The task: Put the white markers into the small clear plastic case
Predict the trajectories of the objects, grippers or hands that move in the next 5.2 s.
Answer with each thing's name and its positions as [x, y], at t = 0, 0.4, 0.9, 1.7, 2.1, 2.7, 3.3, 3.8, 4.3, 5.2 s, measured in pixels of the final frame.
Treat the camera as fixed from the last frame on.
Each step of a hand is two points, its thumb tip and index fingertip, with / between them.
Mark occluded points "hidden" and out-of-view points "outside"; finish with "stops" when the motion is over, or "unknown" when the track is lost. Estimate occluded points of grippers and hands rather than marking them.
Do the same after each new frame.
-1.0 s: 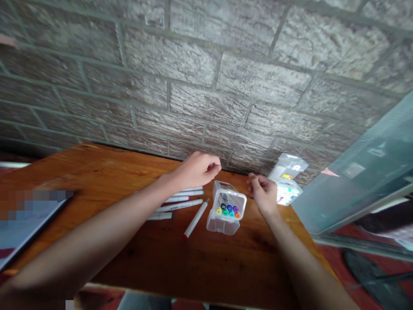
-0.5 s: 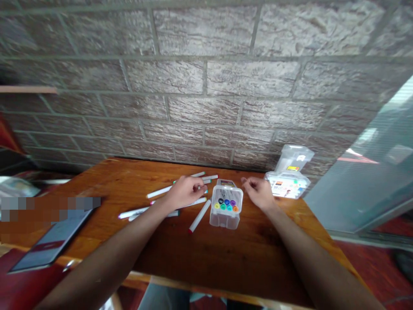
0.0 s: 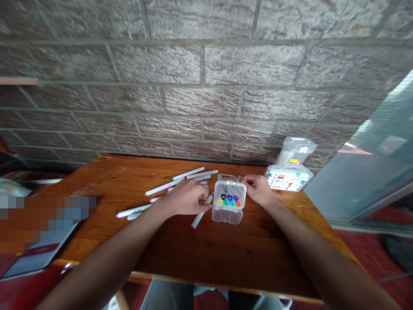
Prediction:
white marker with red end: [202, 212] [202, 211] [199, 187] [200, 165] [218, 174] [226, 177] [225, 174] [226, 177] stops
left hand: [208, 203]/[200, 206] [207, 206]/[198, 209] [202, 187]/[196, 193] [203, 169]/[208, 166] [208, 172]/[214, 177] [211, 176]/[215, 174] [204, 176]/[215, 168] [212, 179]/[215, 174] [215, 181]/[215, 179] [217, 182]/[216, 182]
right hand: [237, 180]/[238, 178] [236, 182]/[239, 184] [237, 182]/[243, 191] [237, 179]/[245, 190] [241, 173]/[238, 165] [239, 177]/[239, 173] [246, 171]/[244, 168] [241, 179]/[241, 172] [238, 183]/[239, 175] [238, 182]/[239, 175]

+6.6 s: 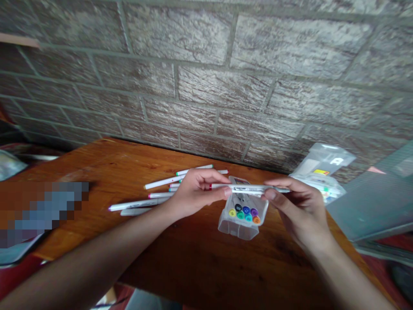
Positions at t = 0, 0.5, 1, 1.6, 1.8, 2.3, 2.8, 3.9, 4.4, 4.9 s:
left hand: [235, 192]/[233, 187] [229, 181]/[232, 185] [234, 196]/[233, 189] [230, 181]/[234, 187] [232, 189]/[235, 188] [234, 192]/[238, 183] [230, 184]/[238, 183] [227, 186]/[239, 181] [226, 191]/[238, 179] [225, 182]/[236, 176]
right hand: [264, 191]/[265, 182] [266, 191]/[266, 182] [266, 191]/[266, 182] [267, 190]/[268, 181] [269, 189]/[268, 180] [271, 188]/[271, 180] [271, 187]/[270, 180] [275, 183]/[273, 179] stops

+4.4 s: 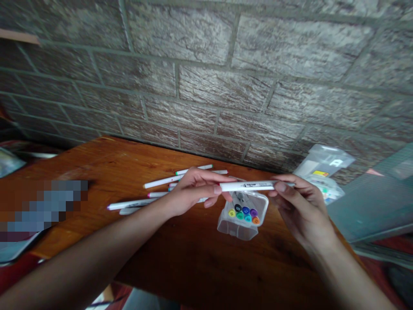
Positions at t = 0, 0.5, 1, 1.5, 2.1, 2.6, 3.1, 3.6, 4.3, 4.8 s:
left hand: [226, 191]/[238, 179] [225, 182]/[236, 176] [224, 187]/[237, 179] [224, 187]/[237, 178] [224, 184]/[236, 177] [233, 190]/[233, 185] [231, 191]/[231, 189] stops
right hand: [277, 184]/[275, 179] [276, 185]/[274, 179] [277, 184]/[275, 178] [276, 183]/[275, 179] [275, 184]/[274, 179] [266, 192]/[268, 186] [262, 194]/[264, 188] [263, 192]/[266, 187] [260, 195]/[263, 185] [261, 196]/[264, 188]

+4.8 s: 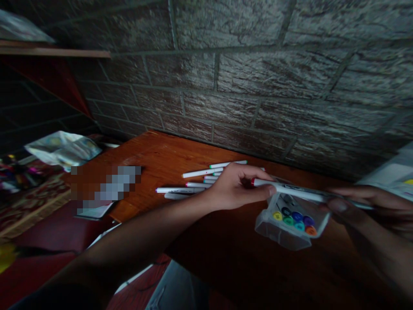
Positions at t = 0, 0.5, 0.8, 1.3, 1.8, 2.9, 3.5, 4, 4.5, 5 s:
white marker with red end: [303, 194] [302, 194] [303, 194] [302, 193] [301, 193] [308, 188] [309, 187] [307, 190] [303, 193] [303, 192]
left hand: [280, 195]/[279, 191] [281, 194]/[276, 193] [279, 193]/[277, 191] [277, 191]/[275, 190] [280, 191]/[274, 192] [275, 182]/[285, 177] [269, 180]/[287, 175] [278, 184]/[285, 180] [280, 190]/[277, 187] [281, 189]/[276, 186]
right hand: [321, 202]/[325, 193] [322, 200]/[326, 192] [321, 200]/[327, 191] [321, 200]/[326, 191] [320, 201]/[325, 193] [346, 192]/[342, 186] [349, 189]/[343, 188] [341, 195]/[337, 188] [322, 200]/[326, 192] [323, 200]/[326, 192]

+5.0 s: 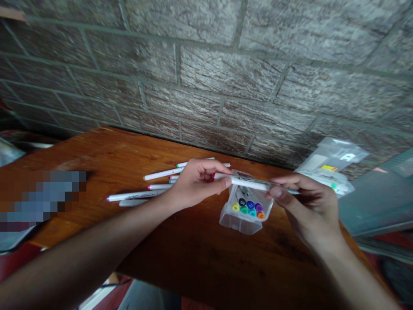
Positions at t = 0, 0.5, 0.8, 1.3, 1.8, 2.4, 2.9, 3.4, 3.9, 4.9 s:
left hand: [236, 183]/[233, 180] [236, 183]/[235, 180] [236, 183]/[235, 179] [229, 174]/[239, 170] [228, 175]/[242, 170] [228, 178]/[246, 171] [235, 179]/[243, 175] [237, 183]/[235, 183] [234, 182]/[235, 180] [234, 180]/[238, 178]
right hand: [268, 188]/[270, 181] [267, 188]/[270, 181] [270, 187]/[272, 180] [279, 180]/[279, 177] [282, 176]/[282, 179] [285, 174]/[285, 184] [283, 178]/[284, 191] [272, 187]/[273, 186] [271, 188]/[273, 180] [278, 181]/[279, 178]

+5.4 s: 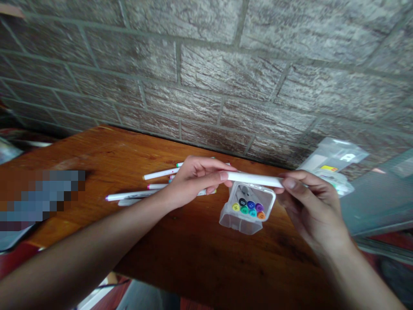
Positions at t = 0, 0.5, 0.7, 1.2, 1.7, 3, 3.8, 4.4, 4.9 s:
left hand: [231, 176]/[238, 171] [228, 174]/[238, 169] [227, 175]/[238, 169] [225, 175]/[239, 168] [230, 177]/[240, 169] [235, 185]/[236, 180] [235, 185]/[234, 180] [237, 186]/[233, 182] [237, 185]/[243, 178]
right hand: [284, 179]/[283, 180] [286, 177]/[284, 181] [287, 178]/[284, 182] [288, 176]/[284, 181] [287, 178]/[285, 180] [274, 189]/[274, 180] [271, 190]/[272, 183] [272, 190]/[273, 184] [280, 182]/[278, 178]

